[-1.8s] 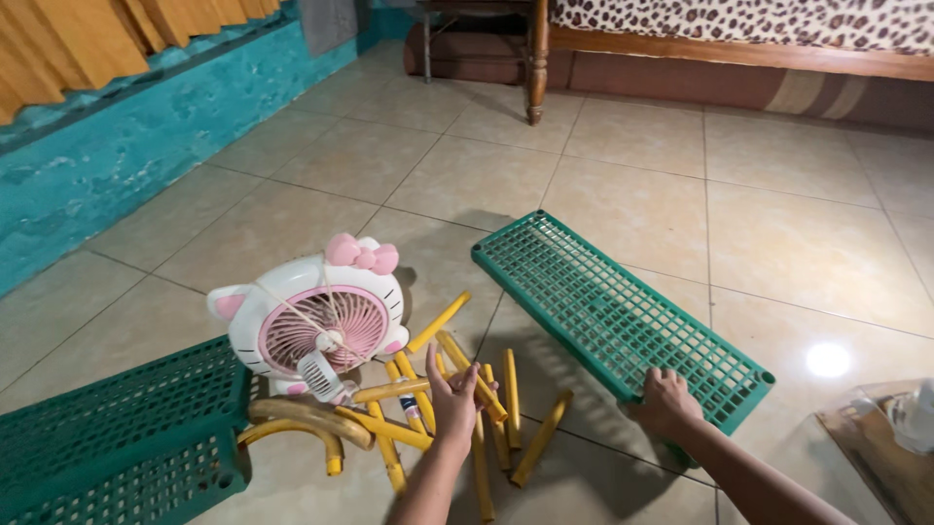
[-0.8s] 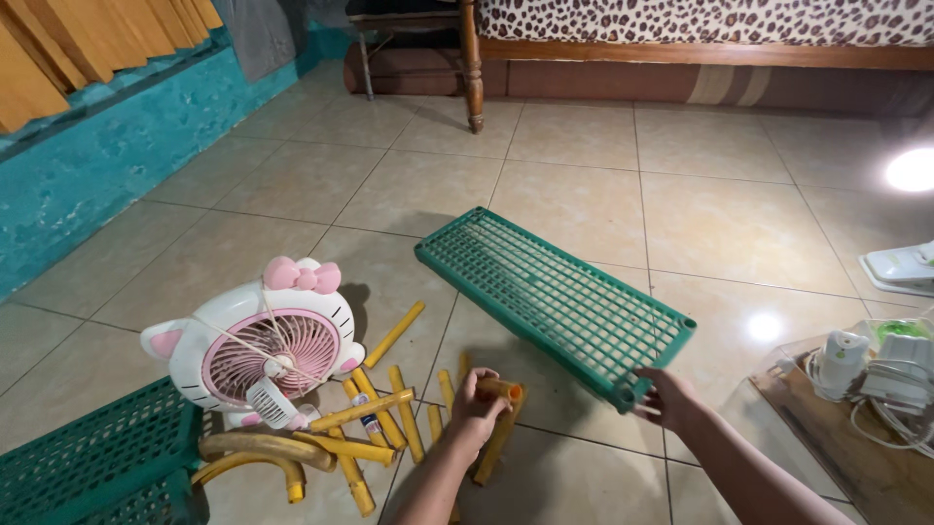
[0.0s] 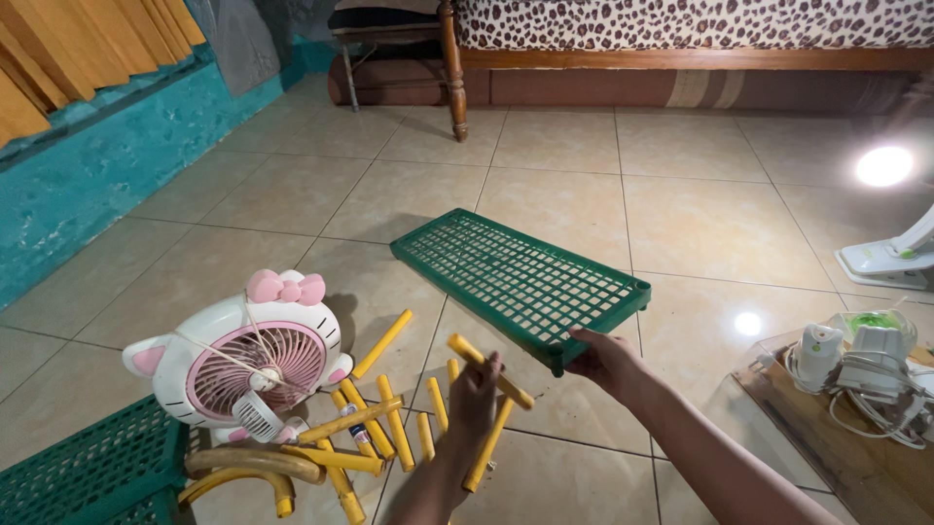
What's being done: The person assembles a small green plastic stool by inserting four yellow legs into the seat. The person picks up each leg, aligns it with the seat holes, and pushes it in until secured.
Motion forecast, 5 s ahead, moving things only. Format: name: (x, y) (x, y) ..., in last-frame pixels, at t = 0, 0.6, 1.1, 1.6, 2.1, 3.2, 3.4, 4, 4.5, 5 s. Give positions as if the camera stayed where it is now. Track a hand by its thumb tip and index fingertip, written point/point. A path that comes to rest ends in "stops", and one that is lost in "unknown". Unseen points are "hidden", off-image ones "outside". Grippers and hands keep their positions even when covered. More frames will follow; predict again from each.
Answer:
green plastic lattice seat: (517, 280) (515, 271) (511, 266) (513, 265) (514, 259) (513, 257) (513, 256) (513, 255) (514, 255) (522, 251)
yellow tube leg: (490, 370) (515, 395) (530, 406) (534, 404) (533, 388) (506, 367) (511, 370) (527, 381) (519, 373) (518, 366)
left hand: (498, 355)/(500, 366) (526, 379)/(516, 397) (548, 393)/(531, 412) (551, 386)/(533, 401) (544, 372)/(537, 381) (490, 373)/(502, 372) (498, 372)/(512, 377) (511, 394)/(544, 435) (530, 418)/(526, 421) (535, 382)/(519, 416)
right hand: (574, 330)/(570, 336) (568, 309)/(559, 316) (551, 298)/(538, 310) (548, 300)/(540, 309) (553, 288)/(540, 295) (547, 274)/(531, 283) (549, 274)/(533, 282) (548, 277)/(536, 291) (553, 282)/(542, 289) (547, 266)/(540, 273)

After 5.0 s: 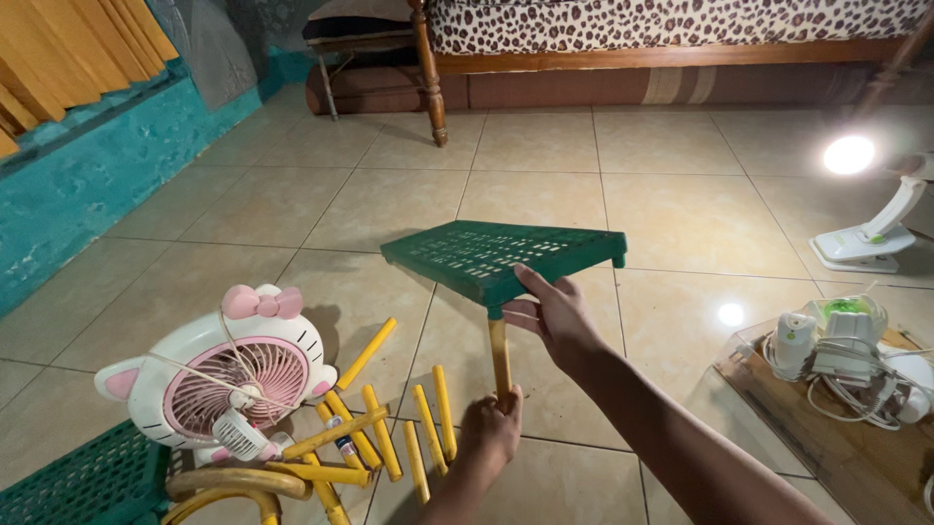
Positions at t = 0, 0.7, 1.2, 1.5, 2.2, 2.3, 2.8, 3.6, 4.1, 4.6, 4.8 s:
green plastic lattice seat: (496, 254) (492, 237) (501, 234) (502, 227) (511, 219) (512, 215) (514, 221) (518, 204) (526, 208) stops
yellow tube leg: (501, 367) (481, 350) (460, 391) (461, 376) (475, 331) (473, 327) (481, 327) (501, 311) (502, 305) (512, 294) (516, 296)
left hand: (517, 383)/(503, 418) (492, 337)/(495, 349) (442, 271)/(404, 227) (441, 255)/(424, 231) (457, 243)/(437, 228) (459, 236)/(438, 199) (464, 242)/(460, 223) (452, 245)/(464, 209) (466, 245)/(472, 211) (470, 237)/(478, 204) (472, 244)/(480, 209)
right hand: (520, 267)/(514, 275) (491, 243)/(485, 254) (473, 246)/(475, 255) (472, 276)/(475, 277) (469, 349)/(485, 371) (470, 346)/(484, 373) (480, 338)/(490, 375) (499, 330)/(508, 328) (514, 315)/(511, 352) (514, 315)/(528, 334) (516, 311)/(533, 335)

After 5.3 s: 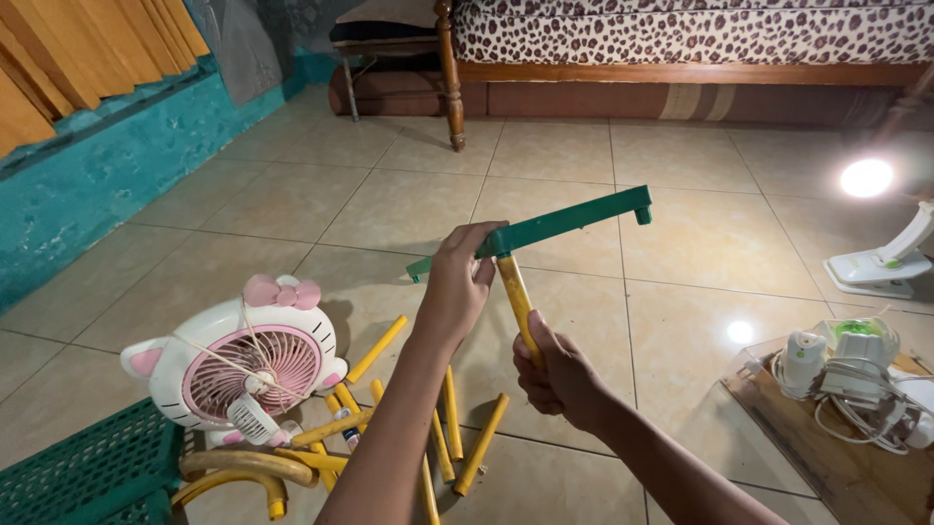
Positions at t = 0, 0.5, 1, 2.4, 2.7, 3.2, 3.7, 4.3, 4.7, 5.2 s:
green plastic lattice seat: (549, 226) (548, 207) (551, 209) (525, 289) (528, 293) (535, 273) (539, 258) (540, 256) (544, 257) (528, 259)
yellow tube leg: (522, 311) (527, 293) (531, 299) (541, 429) (543, 427) (541, 422) (536, 422) stops
left hand: (491, 262)/(503, 223) (487, 235)/(501, 191) (496, 245)/(507, 211) (534, 364)/(533, 366) (526, 366)/(531, 366) (527, 374)/(531, 367) (527, 382)/(530, 374) (527, 396)/(526, 371) (516, 385)/(526, 370) (516, 348)/(530, 338)
right hand: (534, 308)/(533, 359) (530, 315)/(528, 346) (533, 315)/(540, 360) (539, 432)/(540, 419) (535, 425)/(538, 402) (557, 346)/(562, 355) (529, 363)/(526, 346) (525, 391)/(519, 346) (527, 392)/(520, 348) (532, 381)/(519, 352)

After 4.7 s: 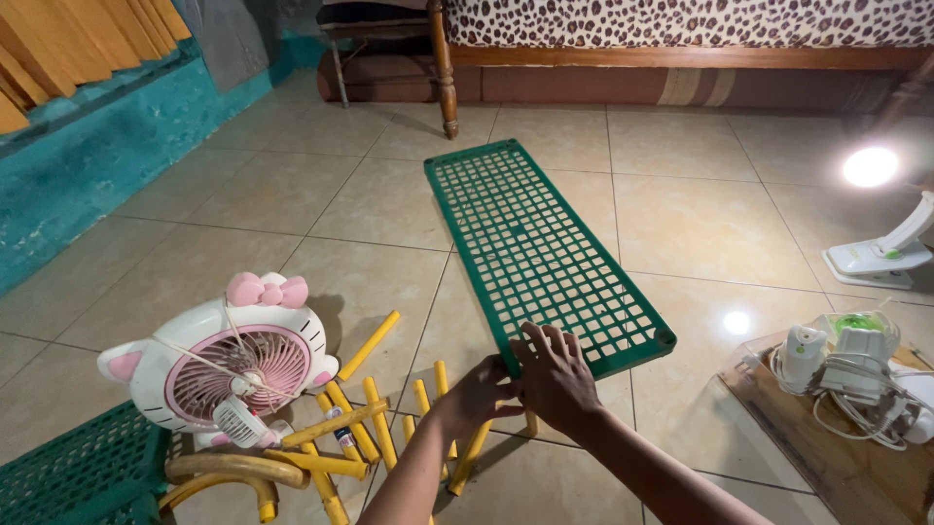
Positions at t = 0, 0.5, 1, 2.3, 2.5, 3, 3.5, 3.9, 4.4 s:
green plastic lattice seat: (537, 248) (521, 249) (508, 257) (502, 257) (511, 268) (514, 288) (521, 277) (565, 264) (550, 264)
yellow tube leg: (531, 421) (528, 421) (539, 426) (538, 425) (540, 431) (524, 440) (493, 419) (492, 365) (466, 359)
yellow tube leg: (470, 452) (470, 452) (470, 452) (470, 452) (470, 452) (470, 452) (470, 452) (470, 452) (497, 433)
left hand: (509, 379)/(519, 363) (509, 341)/(523, 330) (527, 357)/(530, 336) (521, 354)/(524, 332) (523, 355)/(531, 336) (481, 359)/(488, 349) (439, 329)/(471, 328) (466, 446)/(456, 429) (477, 463)/(478, 446)
right hand: (520, 386)/(512, 341) (525, 375)/(512, 346) (581, 327)/(569, 305) (545, 358)/(544, 346) (544, 360)/(544, 347) (615, 310)/(654, 290) (620, 301)/(608, 304) (658, 292)/(648, 295) (631, 293)/(611, 292)

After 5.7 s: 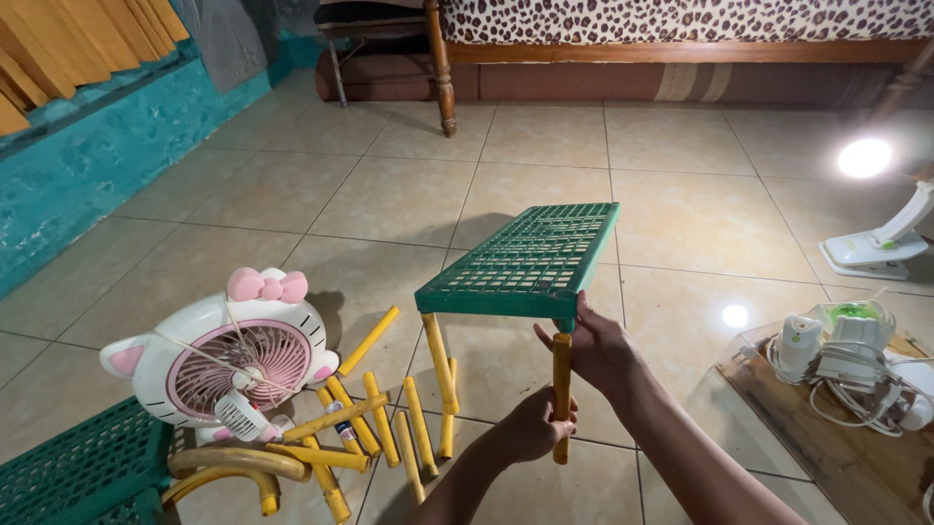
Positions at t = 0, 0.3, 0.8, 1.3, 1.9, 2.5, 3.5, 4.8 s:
green plastic lattice seat: (531, 258) (535, 258) (539, 260) (536, 259) (539, 270) (547, 271) (562, 271) (535, 268)
yellow tube leg: (441, 362) (440, 361) (436, 350) (418, 323) (424, 335) (436, 336) (449, 351) (430, 374)
yellow tube leg: (560, 398) (556, 402) (554, 403) (540, 364) (542, 385) (548, 378) (546, 411) hidden
yellow tube leg: (450, 410) (450, 410) (450, 410) (450, 410) (450, 410) (450, 410) (505, 386) (524, 420)
left hand: (569, 427)/(570, 411) (559, 424)/(567, 415) (567, 410)/(566, 412) (549, 376)/(546, 387) (516, 365)/(544, 402) (528, 358)/(530, 361) (556, 350)/(562, 365) (548, 390)/(554, 390)
right hand: (582, 293)/(556, 293) (583, 295)/(565, 298) (583, 301)/(566, 303) (573, 304)/(553, 295) (568, 310)/(548, 324) (566, 338)/(551, 347) (565, 361)/(549, 381) (562, 384)/(544, 389)

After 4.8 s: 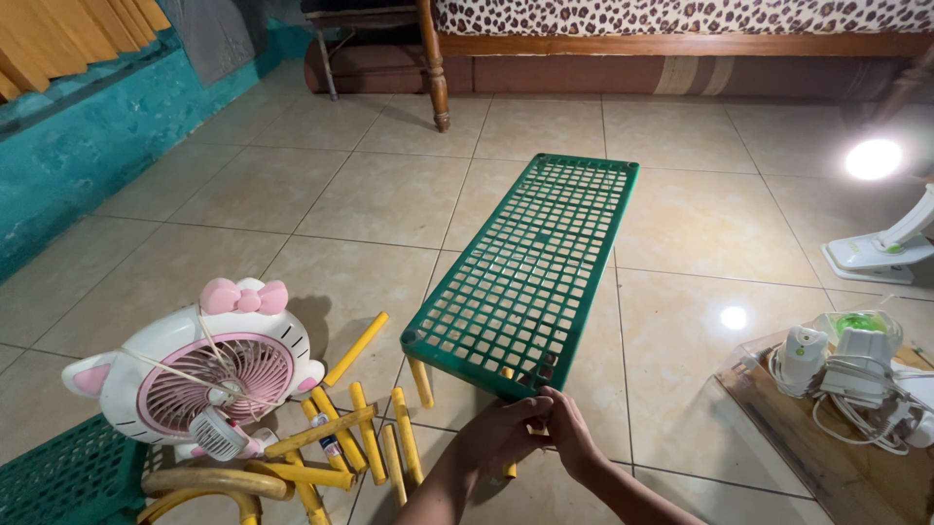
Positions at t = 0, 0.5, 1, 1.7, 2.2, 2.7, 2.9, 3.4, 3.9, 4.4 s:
green plastic lattice seat: (530, 271) (550, 271) (553, 296) (548, 269) (548, 255) (533, 267) (535, 267) stops
yellow tube leg: (420, 381) (430, 363) (429, 369) (494, 427) (531, 441) (552, 431) stops
yellow tube leg: hidden hidden (534, 427) (562, 383) (564, 380) (551, 372) (553, 371) (545, 369) stops
yellow tube leg: (509, 449) (509, 449) (509, 449) (509, 449) (583, 427) (615, 371) (629, 369) (656, 396) stops
left hand: (542, 399)/(548, 399) (544, 391)/(547, 391) (540, 385)/(553, 376) (506, 316)/(518, 369) (503, 382)/(522, 315) (499, 373)/(512, 318) (499, 373)/(512, 320) (498, 370)/(514, 313) (497, 373)/(481, 303) (499, 373)/(484, 303)
right hand: (557, 391)/(538, 396) (566, 381)/(539, 386) (529, 439)/(525, 417) (565, 397)/(575, 402) (571, 395)/(584, 392) (549, 383)/(577, 379) (546, 382)/(578, 381) (542, 379)/(565, 372) stops

